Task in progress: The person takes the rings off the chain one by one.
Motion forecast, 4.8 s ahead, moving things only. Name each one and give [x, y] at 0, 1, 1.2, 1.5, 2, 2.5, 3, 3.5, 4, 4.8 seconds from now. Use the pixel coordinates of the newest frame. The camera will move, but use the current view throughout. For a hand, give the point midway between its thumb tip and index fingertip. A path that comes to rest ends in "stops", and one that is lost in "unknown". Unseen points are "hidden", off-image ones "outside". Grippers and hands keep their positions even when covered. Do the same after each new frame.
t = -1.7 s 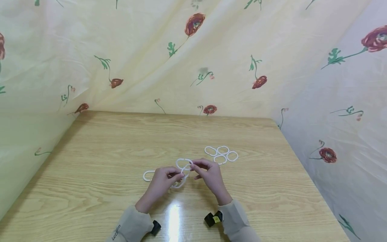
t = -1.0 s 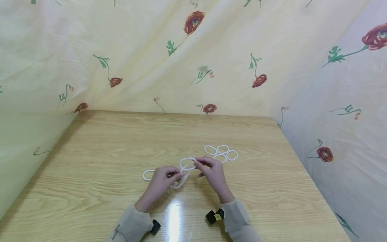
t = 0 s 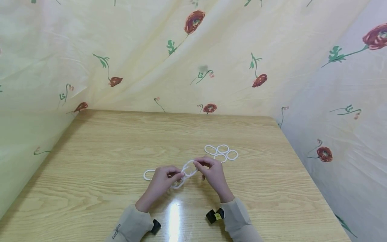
white plastic ring: [190, 168] [190, 171] [190, 171] [190, 171] [190, 171] [190, 170] [189, 170] [191, 168] [193, 166] [201, 160]
right hand: [200, 162] [198, 164] [198, 165] [198, 165] [197, 164] [197, 164] [197, 164] [200, 162] [203, 159] [211, 155]

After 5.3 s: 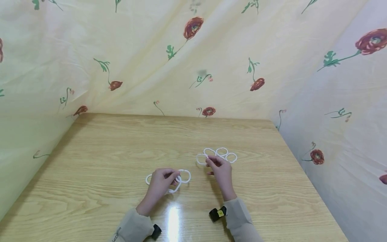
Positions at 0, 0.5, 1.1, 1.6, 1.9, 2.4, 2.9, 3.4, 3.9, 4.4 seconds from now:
white plastic ring: [203, 159] [207, 161] [207, 164] [208, 164] [209, 163] [211, 163] [210, 163] hidden hidden hidden
white plastic ring: [184, 176] [184, 177] [184, 177] [184, 176] [184, 176] [185, 175] [186, 172] [185, 165] [185, 161] [184, 160]
white plastic ring: [174, 185] [174, 185] [174, 185] [174, 185] [174, 185] [175, 184] [177, 180] [177, 175] [177, 170] [177, 170]
left hand: [186, 175] [186, 175] [186, 175] [186, 174] [186, 174] [187, 174] [189, 170] [187, 165] [186, 160] [186, 160]
right hand: [213, 158] [218, 160] [218, 162] [219, 162] [221, 162] [223, 162] [215, 159] [199, 167] [197, 162] [196, 161]

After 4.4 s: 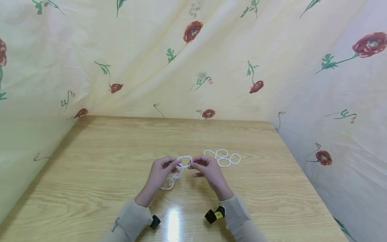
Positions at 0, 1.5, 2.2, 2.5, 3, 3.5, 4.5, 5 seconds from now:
white plastic ring: [184, 162] [187, 160] [191, 158] [192, 158] [193, 159] [194, 159] [191, 162] [189, 163]
left hand: [186, 162] [192, 172] [189, 169] [187, 168] stops
right hand: [196, 163] [200, 161] [204, 157] [204, 157] [205, 158] [205, 158] [199, 157] [198, 158]

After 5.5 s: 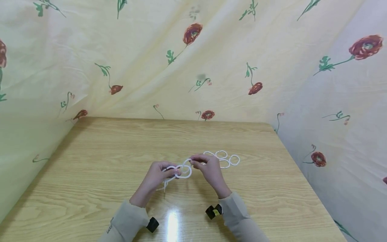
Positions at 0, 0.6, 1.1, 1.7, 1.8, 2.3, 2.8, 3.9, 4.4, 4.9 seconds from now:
white plastic ring: [187, 165] [188, 166] [188, 167] [189, 169] [189, 169] [190, 168] [193, 163] [213, 159] [224, 161] [231, 166]
right hand: [196, 161] [196, 162] [196, 162] [197, 165] [197, 165] [199, 164] [204, 161] [227, 159] [237, 160] [243, 166]

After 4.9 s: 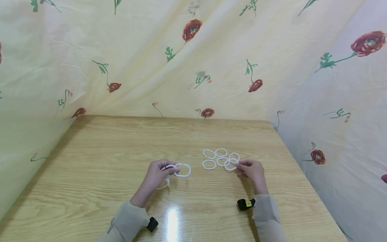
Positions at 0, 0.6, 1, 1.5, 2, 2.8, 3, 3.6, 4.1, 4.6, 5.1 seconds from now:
white plastic ring: [182, 170] [182, 170] [182, 170] [182, 170] [181, 168] [182, 164] [184, 165] [184, 165] [186, 164] [191, 160] [192, 161]
right hand: [243, 165] [245, 169] [246, 169] [246, 165] [237, 158] [199, 169] [195, 170] [195, 167] [197, 166] [202, 162] [204, 161]

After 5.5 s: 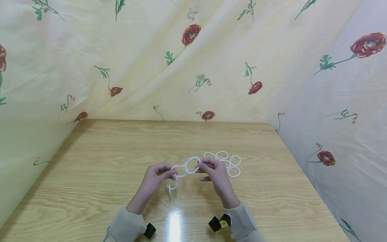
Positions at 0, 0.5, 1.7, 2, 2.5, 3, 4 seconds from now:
white plastic ring: [193, 165] [192, 166] [188, 169] [188, 170] [188, 171] [188, 172] [191, 171]
right hand: [204, 164] [203, 164] [198, 166] [197, 167] [196, 168] [196, 169] [201, 167]

